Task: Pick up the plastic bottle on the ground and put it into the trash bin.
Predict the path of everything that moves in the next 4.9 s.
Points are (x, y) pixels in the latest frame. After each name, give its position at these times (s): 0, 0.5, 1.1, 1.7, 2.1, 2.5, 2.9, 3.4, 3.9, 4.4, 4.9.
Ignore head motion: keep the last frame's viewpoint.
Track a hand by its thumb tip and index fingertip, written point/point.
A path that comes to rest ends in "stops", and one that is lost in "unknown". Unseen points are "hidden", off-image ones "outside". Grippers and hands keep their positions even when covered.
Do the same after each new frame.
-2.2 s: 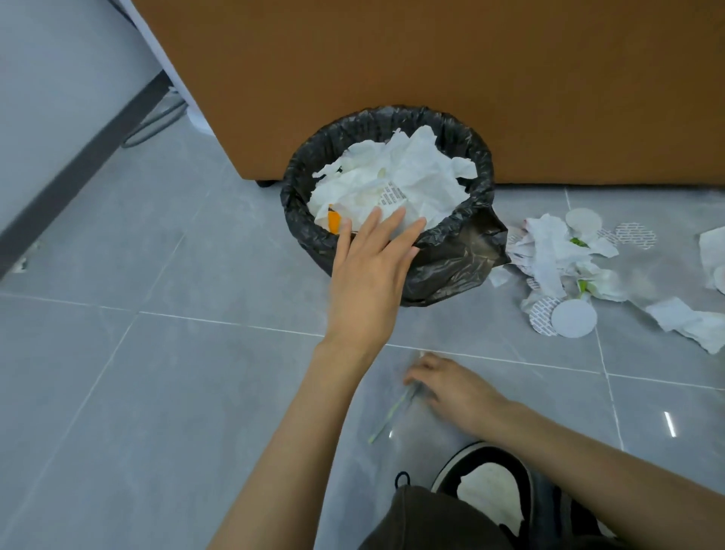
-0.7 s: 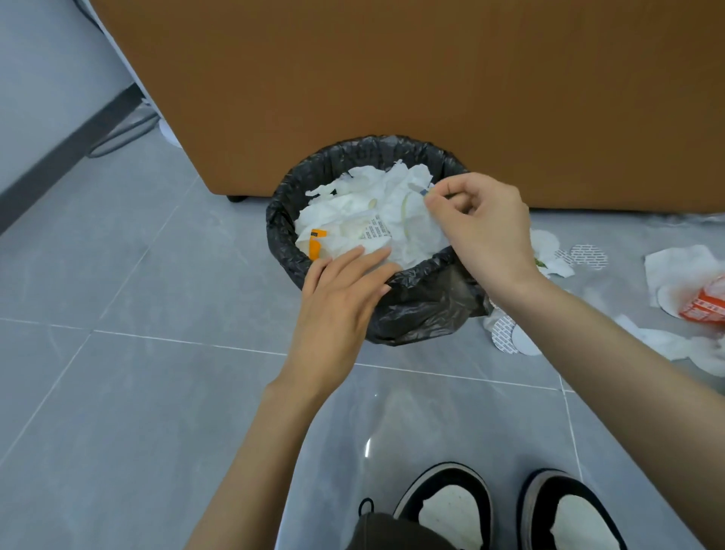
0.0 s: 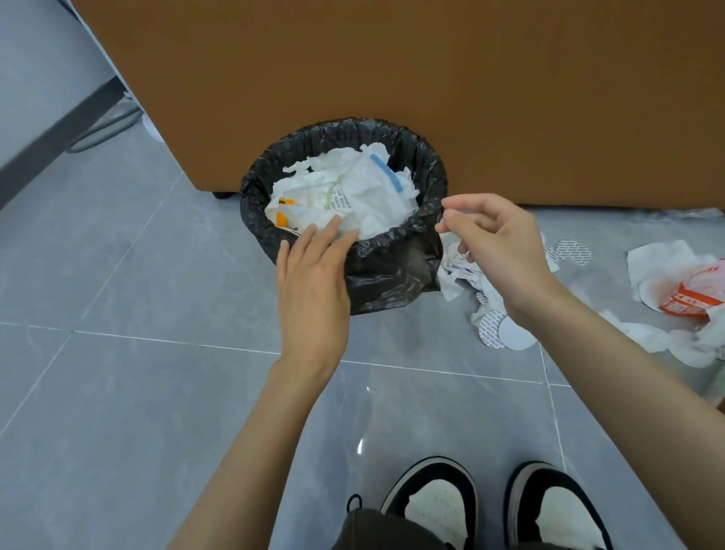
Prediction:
white tissue with printed round seal: (488, 322) (488, 322) (493, 330) (484, 351) (497, 384) (483, 363) (482, 271) (379, 155) (306, 188) (304, 180) (303, 195)
crumpled white paper receipt: (459, 266) (459, 266) (459, 266) (459, 266) (475, 315) (505, 297) (553, 222) (431, 111) (338, 162) (354, 169) (360, 179)
white round paper disc: (515, 335) (515, 335) (498, 367) (463, 417) stops
left hand: (331, 259)/(351, 231) (464, 309)/(492, 274) (490, 346)/(494, 307) (483, 364)/(483, 340) (488, 381)/(500, 372) (462, 371)/(471, 350) (475, 288)/(472, 260) (385, 161)/(381, 147) (315, 205)/(289, 168) (336, 217)/(327, 188) (335, 232)/(333, 225)
right hand: (449, 210)/(443, 201) (511, 300)/(509, 287) (507, 366)/(497, 343) (513, 345)/(518, 311) (473, 350)/(470, 326) (513, 311)/(510, 310) (550, 239)/(546, 244) (433, 121)/(433, 135) (352, 181)/(356, 173) (368, 212)/(358, 221) (374, 232)/(365, 241)

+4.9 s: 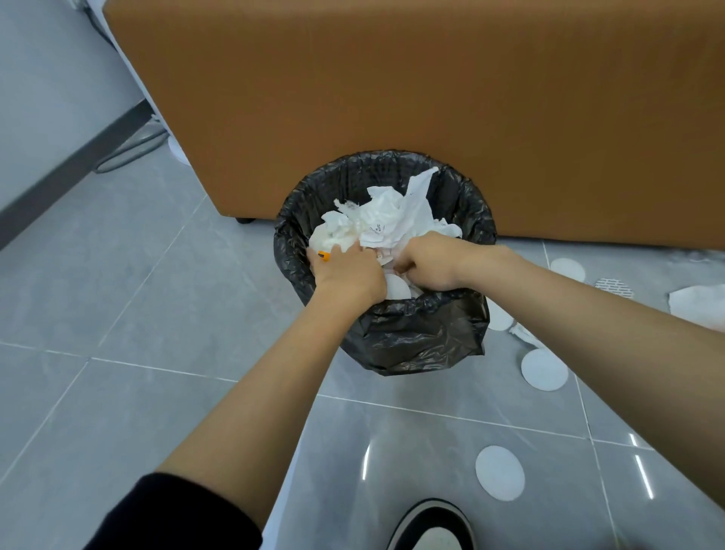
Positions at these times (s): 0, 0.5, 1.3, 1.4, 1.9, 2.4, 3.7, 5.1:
white tissue with printed round seal: (336, 232) (341, 238) (347, 247) stops
white round paper disc: (500, 473) (500, 473) (500, 473) (500, 473) (511, 474) (489, 456) (487, 339) (502, 198)
white round paper disc with tissue scrap: (544, 370) (544, 370) (544, 370) (544, 370) (537, 370) (531, 401) (525, 376) (535, 224)
left hand: (368, 272)/(365, 262) (395, 245)/(338, 193) (549, 352)/(556, 306) (541, 381)/(547, 338) (526, 496)/(522, 431) (511, 477)/(494, 428) (478, 334)/(479, 342) (505, 211)/(513, 204)
right hand: (409, 273)/(398, 280) (446, 232)/(432, 224) (576, 414)/(565, 390) (580, 418)/(569, 393) (547, 387)/(531, 333) (541, 414)/(536, 375) (533, 367)/(540, 352) (546, 218)/(528, 220)

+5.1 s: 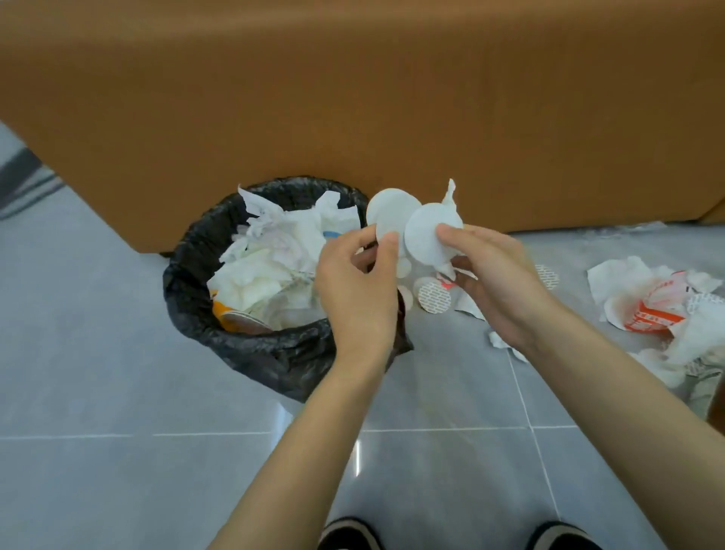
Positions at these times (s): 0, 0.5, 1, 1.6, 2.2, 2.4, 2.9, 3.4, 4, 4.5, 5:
white round paper disc: (392, 214) (256, 239) (245, 237) (245, 237) (245, 237) (245, 237) (245, 237) (245, 237) (245, 237) hidden hidden
white round paper disc with tissue scrap: (433, 234) (300, 249) (308, 257) (318, 266) stops
small white tissue scrap: (498, 340) (498, 340) (498, 340) (498, 340) (522, 348) (518, 348) (471, 344) (466, 361) (488, 247) (297, 224) (298, 244)
torn white tissue piece: (659, 366) (659, 366) (659, 366) (659, 366) (586, 363) (587, 376) (580, 400) (550, 409) (531, 261) (350, 228) (332, 248)
left hand: (394, 228)/(396, 223) (250, 238)/(227, 219) (326, 232)/(313, 192) (474, 292)/(473, 258) (528, 363)/(527, 325) (511, 352)/(523, 320) (477, 363)/(465, 320) (457, 356)/(462, 346) (488, 260)/(490, 233) (302, 231)/(297, 198) (310, 274)/(323, 257)
right hand: (438, 228)/(424, 232) (317, 230)/(325, 198) (399, 237)/(402, 217) (534, 327)/(543, 306) (546, 370)/(546, 355) (552, 384)/(549, 381) (533, 395)/(546, 366) (538, 417)/(543, 393) (519, 272)/(522, 242) (358, 235)/(363, 221) (361, 248)/(353, 244)

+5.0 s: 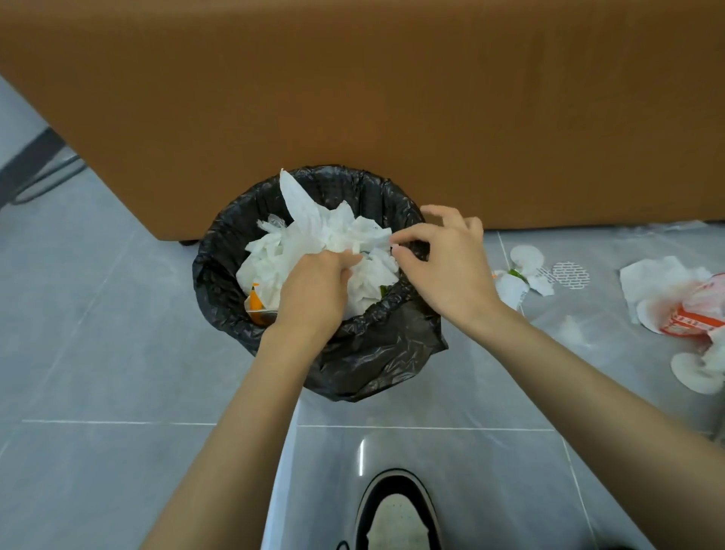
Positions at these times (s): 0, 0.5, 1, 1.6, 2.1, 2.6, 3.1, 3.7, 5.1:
printed round seal with orange wrapper: (457, 292) (457, 292) (462, 293) (469, 294) (536, 345) (529, 373) (523, 374) (507, 368) (531, 336)
white round paper disc: (423, 293) (423, 293) (423, 293) (420, 292) (512, 349) (494, 350) (485, 357) (445, 319) (494, 327)
white tissue strip: (425, 291) (425, 291) (425, 291) (425, 291) (425, 291) (425, 291) (425, 291) (417, 290) (478, 297)
clear plastic bag: (575, 331) hidden hidden (591, 361) (631, 392) stops
small crumpled white tissue wad: (571, 330) hidden hidden (580, 368) (598, 379) (618, 391) stops
left hand: (344, 267)/(355, 249) (403, 226)/(405, 187) (488, 280)/(498, 245) (473, 313)/(466, 281) (554, 371)/(529, 337) (498, 364)/(489, 318) (484, 360)/(484, 338) (440, 315)/(424, 312) (452, 275)/(435, 254)
right hand: (399, 241)/(389, 237) (500, 254)/(496, 236) (533, 325)/(538, 295) (556, 358)/(559, 362) (578, 344)/(569, 330) (533, 386)/(532, 336) (529, 372)/(531, 352) (511, 370)/(518, 359) (530, 335)/(535, 308)

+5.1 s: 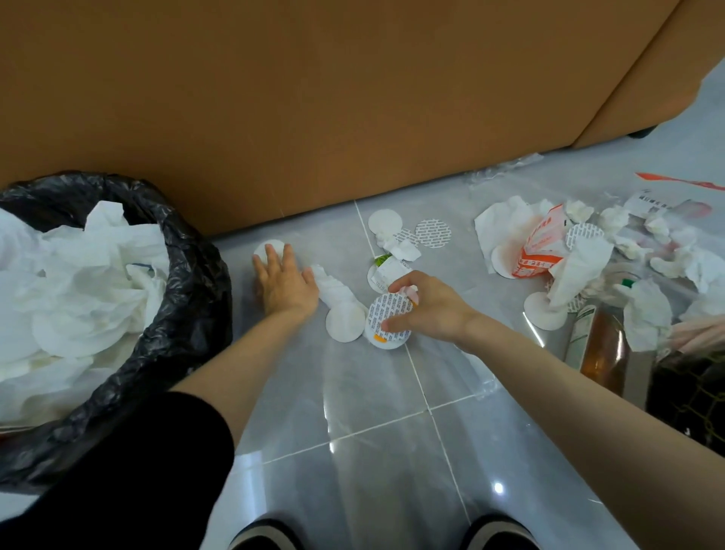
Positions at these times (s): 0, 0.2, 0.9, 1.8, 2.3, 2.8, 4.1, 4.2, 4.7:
printed round seal with orange wrapper: (389, 319) (388, 318) (390, 348) (386, 353) (364, 266) (51, 265) (145, 277) stops
white round paper disc: (346, 322) (346, 322) (369, 360) (368, 370) hidden hidden hidden hidden hidden
white round paper disc: (270, 252) (279, 260) (350, 339) (353, 355) (319, 259) outside hidden hidden hidden
white tissue strip: (332, 288) (332, 288) (362, 321) (360, 336) (335, 222) outside (44, 286) (56, 286) (56, 286)
left hand: (303, 267)/(283, 245) (298, 271)/(282, 252) (334, 340)/(342, 316) (351, 373)/(353, 337) (313, 261)/(306, 207) outside (16, 317)/(9, 281) (11, 290)/outside (295, 240)/(290, 186)
right hand: (380, 323)/(387, 288) (380, 321)/(388, 286) (382, 357)/(384, 309) (377, 366)/(378, 335) (354, 247)/(344, 236) (21, 246)/(32, 208) (120, 276)/(102, 278) (121, 262)/(84, 245) (418, 304)/(406, 272)

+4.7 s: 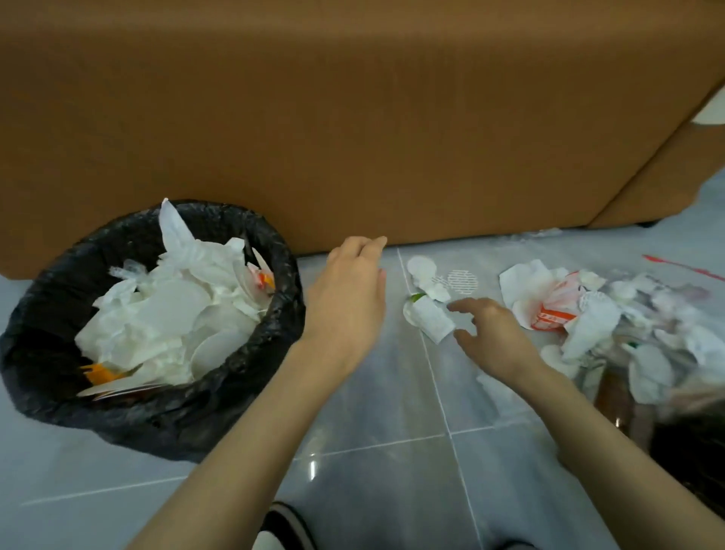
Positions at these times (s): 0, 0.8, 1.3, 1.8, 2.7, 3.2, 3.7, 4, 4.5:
clear plastic bag: (502, 392) (464, 384) (483, 358) outside outside stops
small crumpled white tissue wad: (494, 388) (494, 388) (494, 388) (494, 388) (494, 388) (494, 388) (494, 388) (481, 418) (462, 416)
left hand: (381, 261)/(381, 223) (460, 387)/(440, 355) (470, 328)/(471, 303) outside outside (709, 333)/(724, 299) (479, 408)/(480, 372) (475, 419)/(489, 388) (452, 413)/(468, 400)
right hand: (456, 333)/(447, 306) (484, 413)/(481, 399) (516, 342)/(512, 337) outside outside outside (574, 423)/(567, 389) (555, 393)/(559, 354) (530, 391)/(537, 368)

